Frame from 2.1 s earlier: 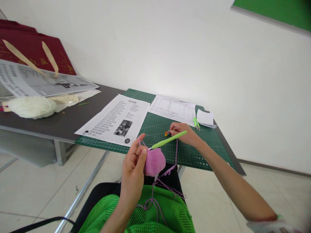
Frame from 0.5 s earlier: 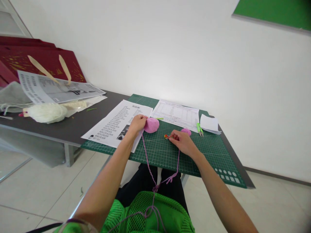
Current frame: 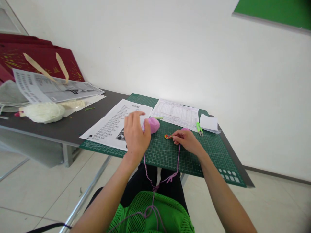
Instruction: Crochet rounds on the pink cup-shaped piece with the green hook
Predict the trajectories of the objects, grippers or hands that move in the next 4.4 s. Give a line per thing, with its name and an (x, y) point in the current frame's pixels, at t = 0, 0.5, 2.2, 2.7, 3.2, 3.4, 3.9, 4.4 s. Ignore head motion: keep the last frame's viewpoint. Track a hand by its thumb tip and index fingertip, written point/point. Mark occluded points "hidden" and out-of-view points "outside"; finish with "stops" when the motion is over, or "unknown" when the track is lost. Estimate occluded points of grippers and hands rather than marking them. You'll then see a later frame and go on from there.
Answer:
pink crocheted cup-shaped piece: (154, 125) (154, 125) (154, 125) (154, 125) (154, 126) (153, 126) (156, 138) (167, 185)
green crochet hook: (158, 118) (158, 118) (158, 118) (158, 118) (158, 118) (158, 118) (172, 119) (222, 196)
green stitch marker: hidden hidden (180, 128) hidden hidden hidden hidden (208, 202)
left hand: (153, 121)/(149, 112) (177, 139)/(176, 132) unknown

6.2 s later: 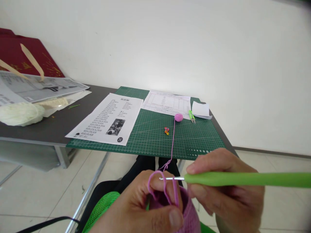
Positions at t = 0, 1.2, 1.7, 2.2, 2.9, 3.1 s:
pink crocheted cup-shaped piece: (181, 208) (174, 199) (176, 194) (171, 185) (171, 175) (171, 173)
green crochet hook: hidden (198, 125) (190, 125) (189, 127) stops
left hand: (186, 218)/(162, 224) (163, 180)/(158, 200) (171, 173)/(162, 194) (168, 164)/(162, 186) (168, 157)/(166, 178) (168, 155)/(166, 175)

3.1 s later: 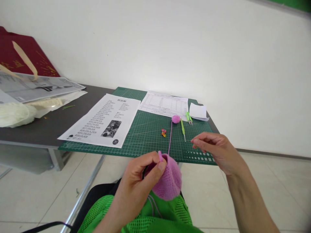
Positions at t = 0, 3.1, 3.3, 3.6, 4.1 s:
pink crocheted cup-shaped piece: (167, 177) (172, 178) (173, 178) (172, 183) (170, 182)
green stitch marker: hidden hidden (184, 197) (193, 198) (184, 205)
left hand: (164, 159)/(161, 180) (167, 196)/(180, 197) (169, 195)/(179, 193) (165, 191)/(178, 182) (167, 189)/(178, 191)

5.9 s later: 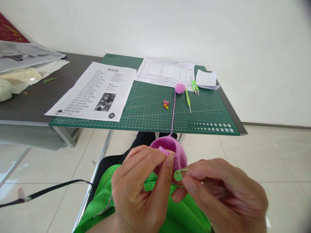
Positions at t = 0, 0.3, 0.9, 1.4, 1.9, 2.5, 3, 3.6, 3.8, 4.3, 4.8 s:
pink crocheted cup-shaped piece: (171, 153) (171, 155) (173, 180) (169, 192) (165, 183) (162, 177) (162, 171) (159, 169) stops
green stitch marker: (180, 174) (189, 168) (196, 174) (187, 197) (179, 193) (175, 183) (182, 181) (172, 180) (168, 178) (168, 178) (166, 182)
left hand: (169, 161)/(179, 172) (169, 163)/(179, 172) (171, 172)/(172, 200) (172, 180)/(168, 212) (169, 182)/(175, 208) (164, 175)/(161, 200) (162, 170)/(166, 191) (160, 170)/(162, 190) (159, 168)/(163, 192) (159, 172)/(162, 195) (159, 174)/(161, 199)
right hand: (178, 183)/(183, 184) (188, 170)/(195, 169) (193, 178)/(198, 171) (188, 193)/(194, 207) (181, 191)/(193, 209) (171, 187)/(180, 193) (178, 179)/(182, 190) (157, 194)/(167, 184) (162, 188)/(168, 179) (159, 184)/(165, 180) (161, 184)/(164, 185)

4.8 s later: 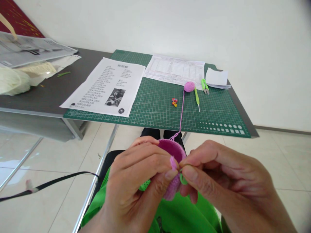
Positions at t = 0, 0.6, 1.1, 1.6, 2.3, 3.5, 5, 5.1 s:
pink crocheted cup-shaped piece: (173, 163) (172, 159) (174, 160) (179, 170) (184, 179) (178, 167) (174, 160) (174, 160)
green stitch marker: (183, 177) (181, 172) (182, 173) (189, 182) (195, 196) (192, 164) (184, 178) (185, 180)
left hand: (173, 169)/(176, 193) (169, 164)/(181, 178) (173, 165)/(184, 179) (179, 172)/(189, 183) (184, 177)/(192, 193) (179, 163)/(188, 176) (177, 162)/(185, 176) (177, 162)/(185, 175)
right hand: (177, 179)/(181, 179) (179, 165)/(185, 181) (184, 165)/(181, 178) (189, 172)/(199, 199) (190, 192)/(204, 197) (200, 163)/(197, 173) (180, 191)/(193, 190) (180, 192)/(191, 183)

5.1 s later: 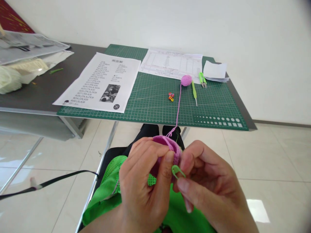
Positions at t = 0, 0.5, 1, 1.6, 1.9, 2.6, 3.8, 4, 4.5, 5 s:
pink crocheted cup-shaped piece: (167, 153) (165, 152) (166, 158) (164, 154) (164, 154) (164, 156) (166, 159) (166, 159) (166, 160) (165, 157)
green stitch marker: (178, 172) (182, 163) (185, 159) (180, 163) (181, 163) (182, 165) (183, 161) (184, 159) (182, 160) (179, 159)
left hand: (170, 155)/(178, 168) (166, 155)/(173, 169) (168, 159)/(176, 178) (165, 159)/(177, 174) (165, 160)/(175, 176) (164, 160)/(174, 172) (167, 161)/(176, 174) (167, 160)/(177, 175) (166, 160)/(172, 177) (165, 159)/(174, 172)
right hand: (172, 185)/(183, 175) (176, 165)/(179, 159) (172, 166)/(180, 164) (166, 174)/(178, 172) (174, 166)/(178, 171) (170, 174)/(175, 173) (172, 174)/(180, 169) (174, 170)/(182, 164) (176, 170)/(178, 170) (172, 169)/(177, 172)

